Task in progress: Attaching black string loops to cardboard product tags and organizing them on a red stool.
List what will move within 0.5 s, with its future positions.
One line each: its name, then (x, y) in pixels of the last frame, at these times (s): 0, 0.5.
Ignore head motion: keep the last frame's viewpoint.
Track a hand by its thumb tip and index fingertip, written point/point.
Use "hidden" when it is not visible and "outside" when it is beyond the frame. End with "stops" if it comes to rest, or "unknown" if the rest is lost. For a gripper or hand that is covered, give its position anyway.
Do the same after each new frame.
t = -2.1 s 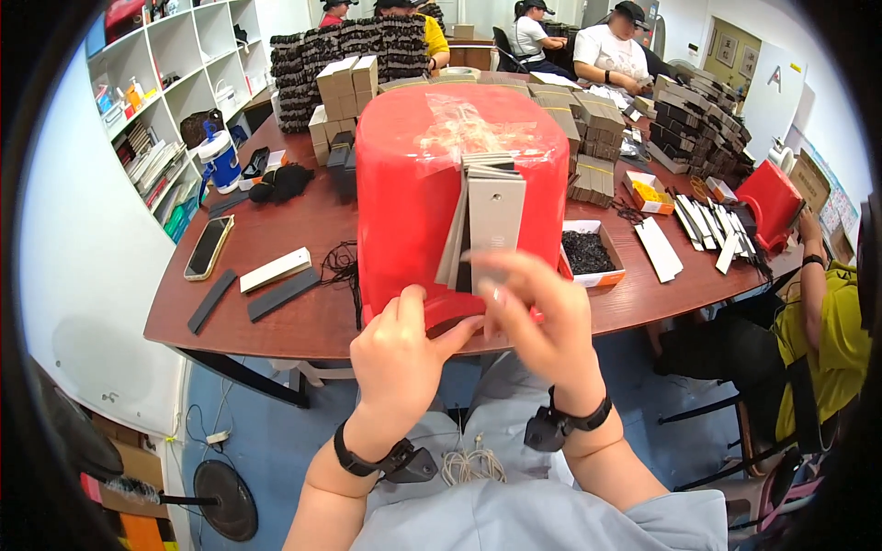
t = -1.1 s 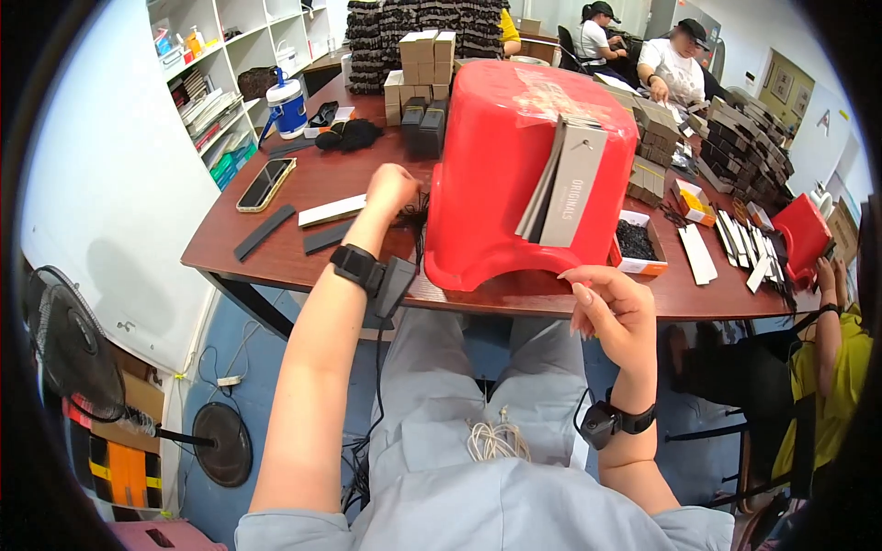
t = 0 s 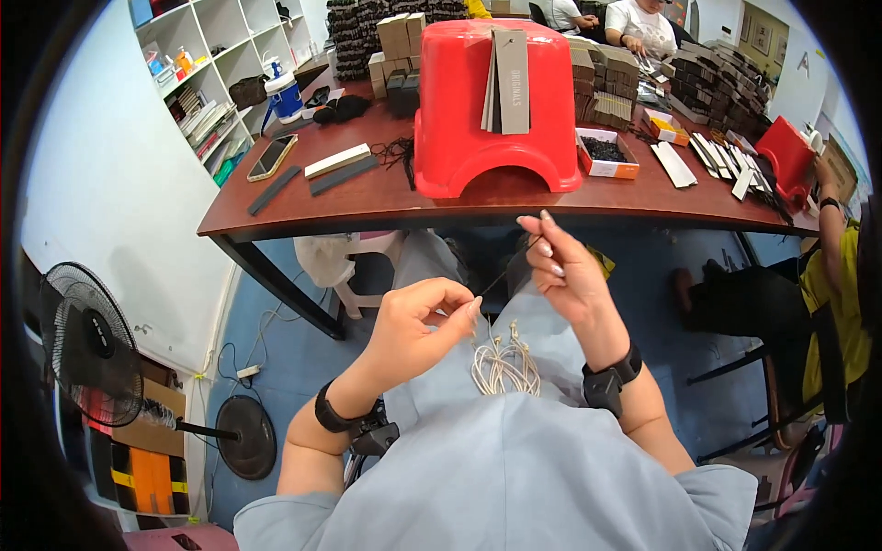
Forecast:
black string: (507, 267) (524, 242)
left hand: (472, 306)/(472, 308) (507, 261)/(511, 238)
right hand: (547, 217)/(520, 222) (504, 269)/(503, 263)

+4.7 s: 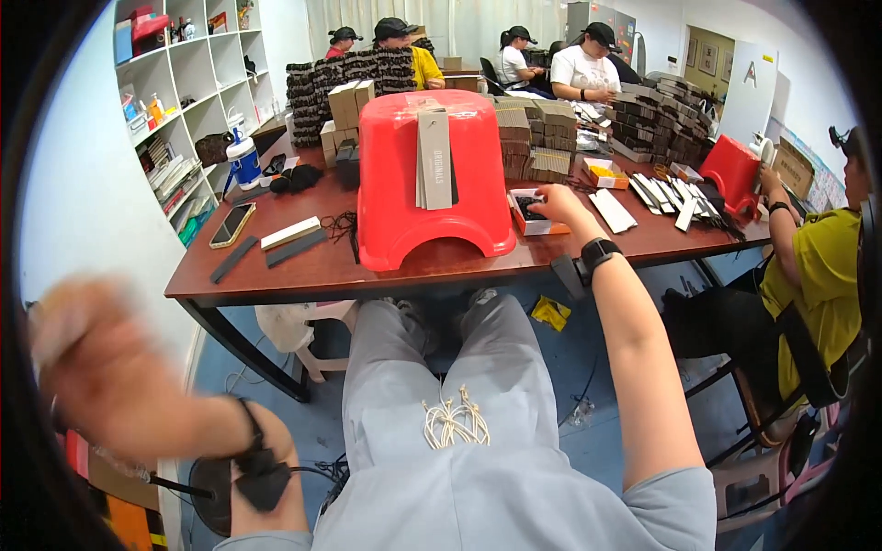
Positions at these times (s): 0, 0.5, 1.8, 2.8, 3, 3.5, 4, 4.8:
black string: (248, 413) (359, 361) (368, 400) (354, 393) (354, 395) (366, 388) (416, 321) (442, 351)
small black fastener pin: hidden (555, 191) (484, 301) (452, 272) (448, 272) (449, 266) (353, 245) (443, 296)
left hand: (171, 270)/(182, 246) (440, 263)/(449, 263) (471, 319)/(479, 312) (433, 280)/(449, 272) (432, 280)/(446, 270) (430, 275)/(442, 263) (339, 258)/(348, 245) (430, 304)/(438, 295)
right hand: (542, 210)/(548, 200) (556, 191)/(557, 190) (493, 299)/(492, 287) (443, 370)/(433, 359) (435, 362)/(427, 343) (434, 345)/(430, 342) (500, 333)/(492, 336) (497, 329)/(480, 319)

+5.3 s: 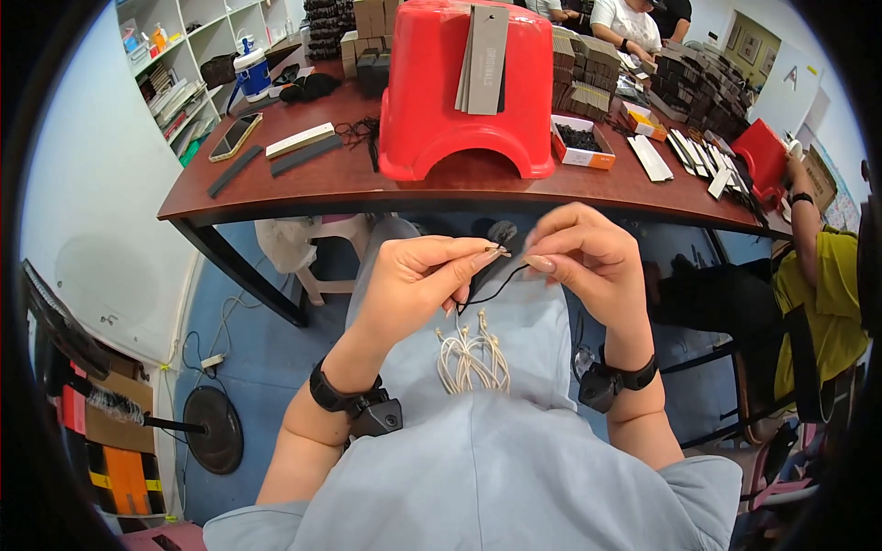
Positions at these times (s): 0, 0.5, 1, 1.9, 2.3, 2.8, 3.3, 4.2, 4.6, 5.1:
black string: (493, 293) (499, 290) (507, 252) (501, 267) (520, 291) (531, 294) (517, 269) stops
small black fastener pin: (502, 249) (519, 253) hidden hidden hidden hidden hidden hidden hidden hidden
left hand: (478, 256)/(491, 245) (498, 267)/(512, 258) (506, 263)/(517, 249) (503, 270)/(514, 229) (520, 291)/(530, 282) (516, 294)/(526, 288) (496, 266)/(502, 253) (501, 275)/(509, 262) (495, 271)/(501, 258) (498, 280)/(503, 265)
right hand: (539, 260)/(533, 250) (539, 249)/(530, 238) (579, 224)/(581, 218) (550, 255)/(573, 270) (542, 272)/(580, 269) (534, 264)/(569, 260) (530, 280)/(534, 253) (533, 258)/(524, 259) stops

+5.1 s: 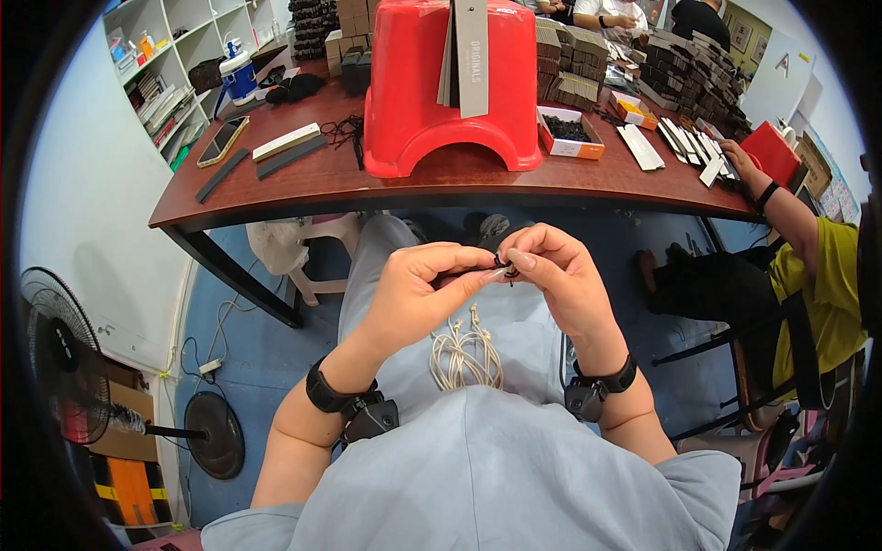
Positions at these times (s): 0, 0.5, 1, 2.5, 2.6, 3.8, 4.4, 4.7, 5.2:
black string: (504, 269) (499, 272) (494, 263) (490, 277) (490, 277) (478, 264) (506, 246) (513, 248) (505, 263)
left hand: (486, 276)/(491, 261) (483, 274)/(490, 261) (481, 278)/(488, 263) (489, 283)/(499, 267) (489, 283)/(499, 268) (477, 271)/(477, 248) (483, 274)/(477, 260) (472, 276)/(472, 266) (485, 295)/(498, 274)
right hand: (518, 255)/(512, 255) (517, 263)/(505, 261) (500, 268)/(510, 251) (505, 261)/(507, 261) (505, 261)/(507, 261) (496, 259)/(504, 257) (542, 218)/(552, 228) (559, 214)/(563, 226) (532, 230)/(538, 239)

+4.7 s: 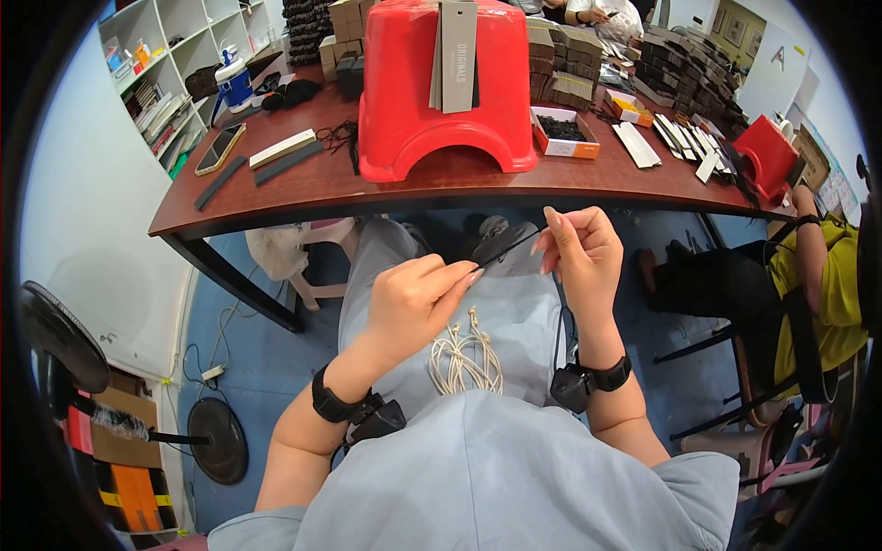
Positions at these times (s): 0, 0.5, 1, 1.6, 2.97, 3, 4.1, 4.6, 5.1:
black string: (507, 249) (499, 265) (497, 286) (504, 304) (473, 264) (466, 274) (503, 279) (494, 268) (488, 276)
left hand: (468, 279)/(468, 268) (480, 297)/(493, 276) (483, 280)/(494, 270) (484, 301)/(498, 293) (469, 279)/(473, 270) (469, 278)/(474, 269) (476, 282)/(490, 271) (459, 277)/(473, 259) (457, 285)/(473, 264)
right hand: (553, 215)/(558, 226) (526, 231)/(532, 241) (498, 272)/(512, 275) (498, 278)/(510, 286) (484, 273)/(488, 257) (483, 272)/(488, 258) (500, 254)/(474, 257) (524, 251)/(495, 261) (507, 275)/(486, 266)

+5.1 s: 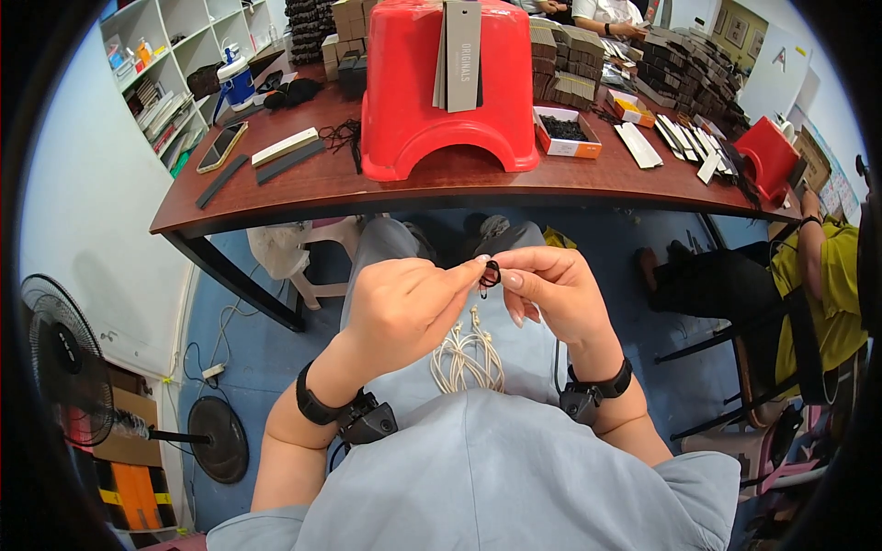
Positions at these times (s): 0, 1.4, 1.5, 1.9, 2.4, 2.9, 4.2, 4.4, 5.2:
black string: (491, 274) (501, 251) (498, 251) (502, 259) (512, 263) (501, 265) (500, 260) (512, 261) (485, 220)
left hand: (461, 284)/(476, 262) (463, 266)/(469, 259) (455, 255)/(461, 248) (487, 238)/(496, 236) (481, 223)/(492, 229) (471, 226)/(481, 230) (470, 234)/(477, 224) (461, 227)/(472, 201) (502, 178)/(504, 167)
right hand: (510, 273)/(489, 265) (539, 254)/(525, 242) (539, 258)/(526, 245) (540, 255)/(494, 244) (529, 260)/(505, 284) (509, 297)/(491, 302) (513, 285)/(504, 304) (528, 274)/(514, 287) (473, 227)/(454, 231)

